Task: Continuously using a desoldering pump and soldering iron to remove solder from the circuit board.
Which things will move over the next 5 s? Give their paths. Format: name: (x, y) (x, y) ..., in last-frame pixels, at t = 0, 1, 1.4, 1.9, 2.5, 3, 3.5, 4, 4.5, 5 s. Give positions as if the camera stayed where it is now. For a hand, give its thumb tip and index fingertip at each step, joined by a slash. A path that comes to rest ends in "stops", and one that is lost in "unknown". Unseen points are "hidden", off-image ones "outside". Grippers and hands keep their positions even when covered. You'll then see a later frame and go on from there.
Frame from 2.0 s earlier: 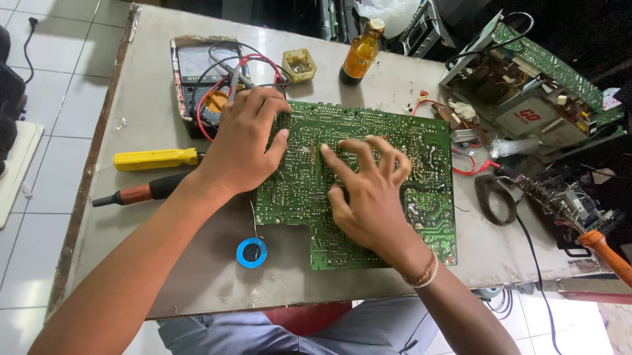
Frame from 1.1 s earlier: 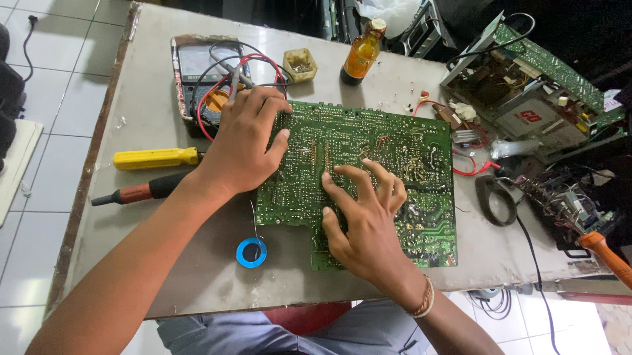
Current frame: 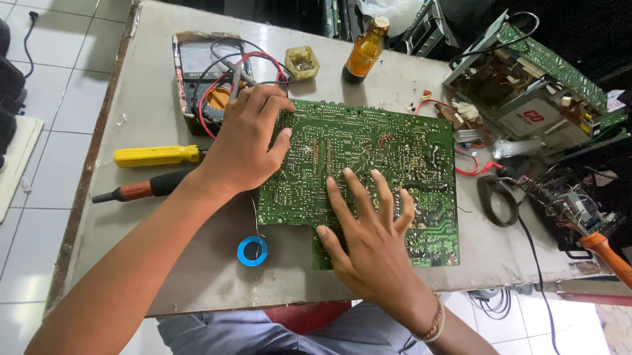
right hand: (322, 230)/(328, 184) (323, 213)/(330, 172) (324, 210)/(328, 172) (323, 215)/(332, 173) (317, 199)/(327, 159) (310, 177)/(328, 139) (313, 204)/(328, 163) (314, 205)/(327, 163) (309, 178)/(327, 138) (308, 215)/(328, 172)

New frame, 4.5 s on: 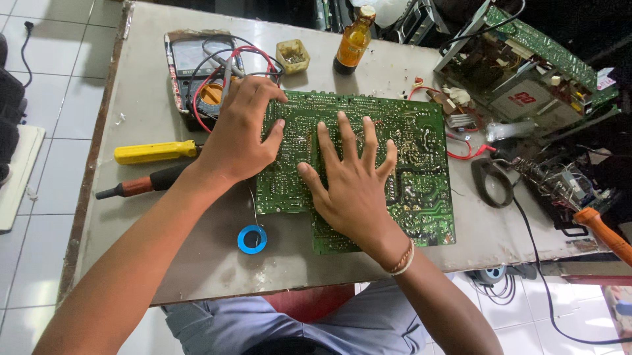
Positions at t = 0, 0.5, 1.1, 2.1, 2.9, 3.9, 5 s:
right hand: (302, 166)/(319, 127) (303, 202)/(321, 160) (309, 164)/(317, 129) (300, 186)/(321, 152) (299, 208)/(308, 170) (364, 42)/(369, 23) (361, 50)/(377, 13)

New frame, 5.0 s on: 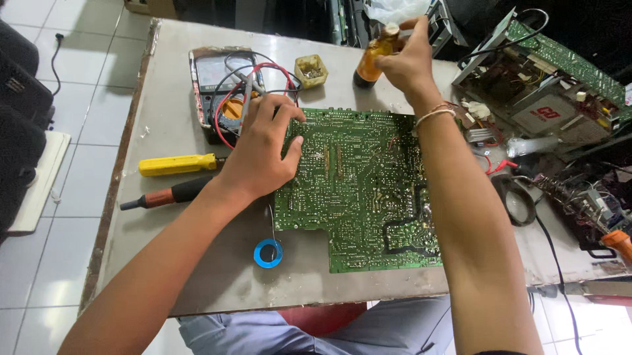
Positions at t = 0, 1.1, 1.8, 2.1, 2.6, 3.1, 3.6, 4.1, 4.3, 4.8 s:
right hand: (379, 65)/(397, 28) (384, 64)/(376, 51) (405, 68)/(398, 51) (403, 101)/(405, 71) (406, 206)/(382, 161) (351, 205)/(336, 181) (345, 204)/(329, 176) (337, 221)/(327, 181) (334, 217)/(326, 180) (331, 191)/(324, 154)

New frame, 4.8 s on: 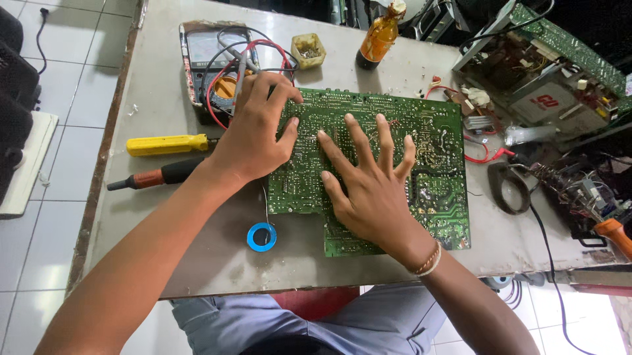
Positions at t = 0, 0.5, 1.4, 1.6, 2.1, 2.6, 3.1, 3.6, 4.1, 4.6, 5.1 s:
right hand: (325, 174)/(319, 136) (317, 201)/(321, 157) (310, 174)/(320, 131) (311, 194)/(322, 148) (320, 171)/(324, 131) (318, 209)/(322, 165) (326, 188)/(336, 148) (323, 171)/(333, 130) (322, 193)/(337, 152) (327, 226)/(340, 180) (345, 270)/(355, 222)

